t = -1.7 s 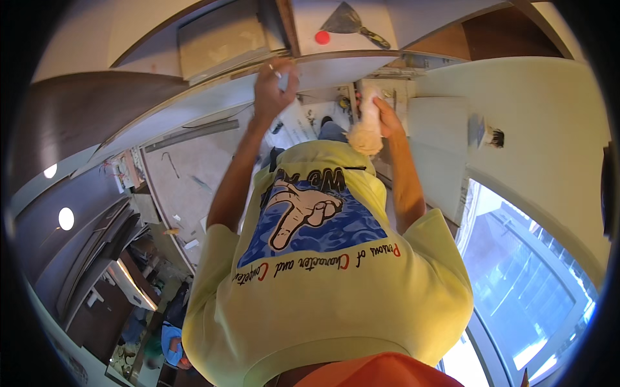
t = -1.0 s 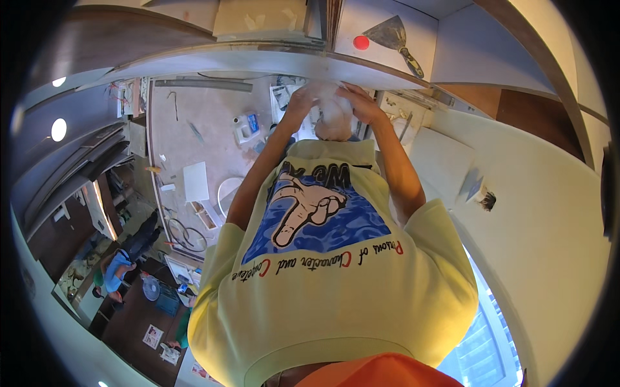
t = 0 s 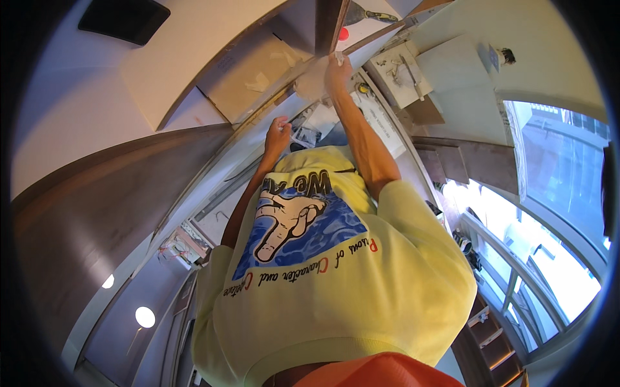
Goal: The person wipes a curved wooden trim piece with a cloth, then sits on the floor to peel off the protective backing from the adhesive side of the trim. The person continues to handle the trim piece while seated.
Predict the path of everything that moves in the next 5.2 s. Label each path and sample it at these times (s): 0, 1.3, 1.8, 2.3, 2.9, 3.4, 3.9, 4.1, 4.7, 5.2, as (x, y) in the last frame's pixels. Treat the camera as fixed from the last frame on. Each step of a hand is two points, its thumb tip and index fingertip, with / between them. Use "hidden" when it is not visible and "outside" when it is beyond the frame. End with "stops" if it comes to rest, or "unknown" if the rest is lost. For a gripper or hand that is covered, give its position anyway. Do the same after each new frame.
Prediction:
white cloth rag: (313, 81) (315, 90) (324, 102) (368, 113) (388, 94) (379, 97) (371, 98) (363, 110) (347, 40) (342, 58)
left hand: (290, 125)/(286, 119) (296, 112)/(295, 108) (301, 102)/(300, 99) (324, 63)/(318, 66) (326, 83)/(323, 85) (356, 77)/(349, 83) (352, 84)/(349, 86) (364, 100)/(349, 93) (332, 159)/(318, 157) (313, 86)/(298, 82)
right hand: (332, 54)/(334, 55) (329, 63)/(331, 61) (320, 68)/(323, 66) (372, 87)/(379, 85) (385, 67)/(379, 67) (361, 77)/(350, 79) (361, 72)/(352, 72) (350, 88)/(343, 84) (338, 8)/(333, 0) (322, 35)/(313, 30)

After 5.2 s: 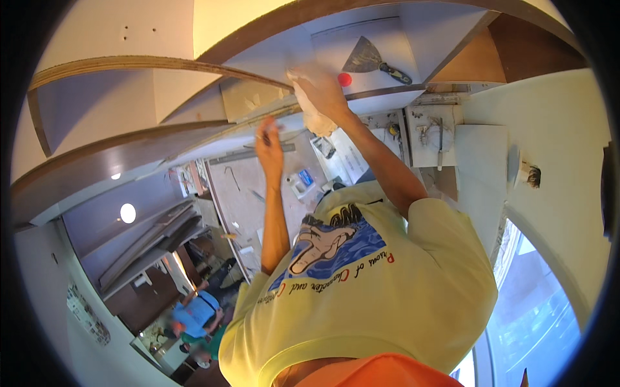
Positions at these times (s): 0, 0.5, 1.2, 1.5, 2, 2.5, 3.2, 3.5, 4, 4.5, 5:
white cloth rag: (314, 109) (315, 109) (328, 111) (337, 111) (332, 105) (327, 110) (329, 116) stops
left hand: (274, 127)/(269, 118) (196, 60)/(185, 61) (194, 60)/(189, 68) (191, 63)/(187, 68) (193, 62)/(189, 70) (198, 64)/(191, 74) (196, 63)/(189, 75) (197, 63)/(191, 76) (197, 63)/(191, 72) stops
right hand: (302, 84)/(299, 75) (305, 83)/(304, 77) (315, 80)/(314, 76) (322, 83)/(323, 78) (320, 80)/(319, 77) (315, 80)/(314, 75) (319, 83)/(319, 82) (319, 82)/(317, 80) (318, 84)/(317, 83) stops

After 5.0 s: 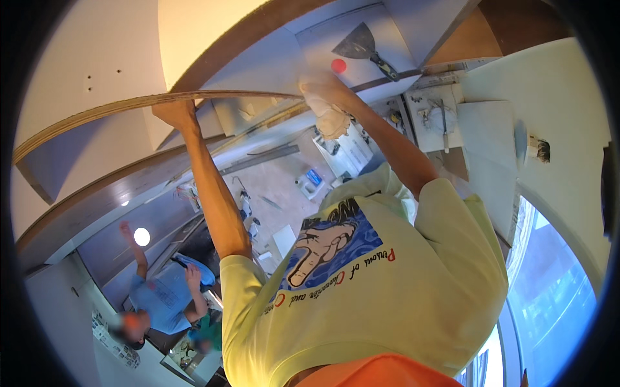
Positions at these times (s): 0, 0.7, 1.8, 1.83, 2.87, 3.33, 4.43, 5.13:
white cloth rag: (327, 115) (330, 111) (320, 120) (320, 118) (327, 112) (326, 113) (279, 106) (326, 107)
left hand: (182, 83)/(177, 93) (180, 83)/(177, 96) (178, 87)/(178, 99) (177, 86)/(177, 97) (176, 82)/(173, 82) stops
right hand: (307, 88)/(306, 86) (311, 85)/(310, 83) (302, 83)/(300, 84) (303, 84)/(303, 83) (301, 83)/(302, 78) (301, 84)/(300, 79) (254, 85)/(249, 73) (287, 83)/(282, 72)

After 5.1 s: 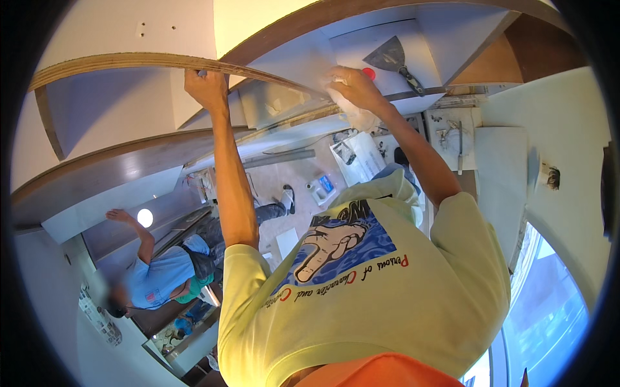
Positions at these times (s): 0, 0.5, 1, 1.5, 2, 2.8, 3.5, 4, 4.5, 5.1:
white cloth rag: (355, 110) (343, 116) (340, 118) (353, 118) (349, 116) (357, 113) (350, 114) (357, 116) (354, 122) (354, 121)
right hand: (320, 82)/(316, 71) (325, 89)/(319, 79) (327, 92)/(320, 83) (327, 91)/(321, 81) (332, 89)/(329, 80) (333, 87)/(330, 79) (329, 87)/(325, 78) (333, 86)/(331, 78) stops

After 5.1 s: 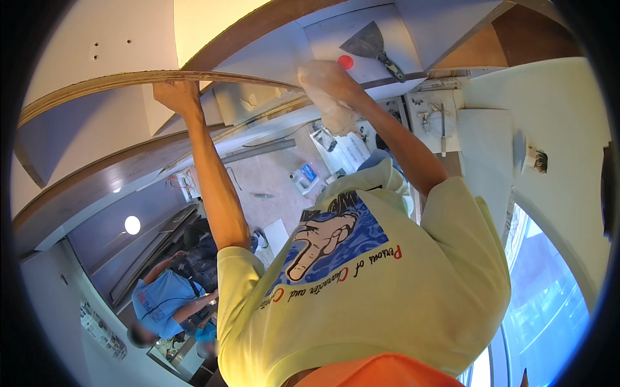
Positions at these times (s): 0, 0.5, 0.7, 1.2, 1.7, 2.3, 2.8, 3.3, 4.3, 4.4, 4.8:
white cloth rag: (333, 111) (334, 105) (337, 107) (346, 109) (352, 120) (316, 91) (332, 105) (378, 52) (363, 82) stops
left hand: (179, 68)/(178, 73) (177, 69)/(177, 73) (178, 68)/(176, 69) (175, 63)/(172, 66) (168, 62)/(171, 61) (170, 60)/(176, 58) (171, 57)/(177, 54) (180, 84)/(182, 80) (266, 189)/(257, 180) (280, 197)/(271, 190) (318, 239)/(321, 238)
right hand: (310, 79)/(306, 71) (310, 77)/(309, 75) (317, 88)/(317, 82) (327, 102)/(324, 93) (341, 94)/(345, 86) (284, 63)/(279, 56) (318, 88)/(312, 82) (370, 21)/(372, 9) (251, 194)/(254, 190) (270, 185)/(271, 177) (356, 164)/(362, 163)

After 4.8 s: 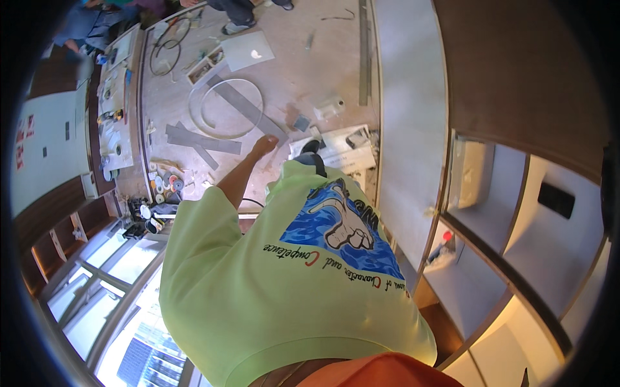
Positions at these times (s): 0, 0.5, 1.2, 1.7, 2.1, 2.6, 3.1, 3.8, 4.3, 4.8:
left hand: (280, 140)/(276, 139) (276, 119)/(275, 120) (269, 128)/(269, 131) (266, 100)/(265, 102) (270, 12)/(272, 14) (273, 41)/(274, 46) (247, 48)/(252, 51) (238, 63)/(243, 66) (240, 64)/(243, 69) (234, 73)/(235, 76)
right hand: (368, 206)/(365, 207) (373, 180)/(370, 182) (370, 157)/(367, 163) (358, 99)/(355, 100) (377, 35)/(376, 39) (367, 54)/(365, 59) outside (316, 18)/(313, 23) unknown

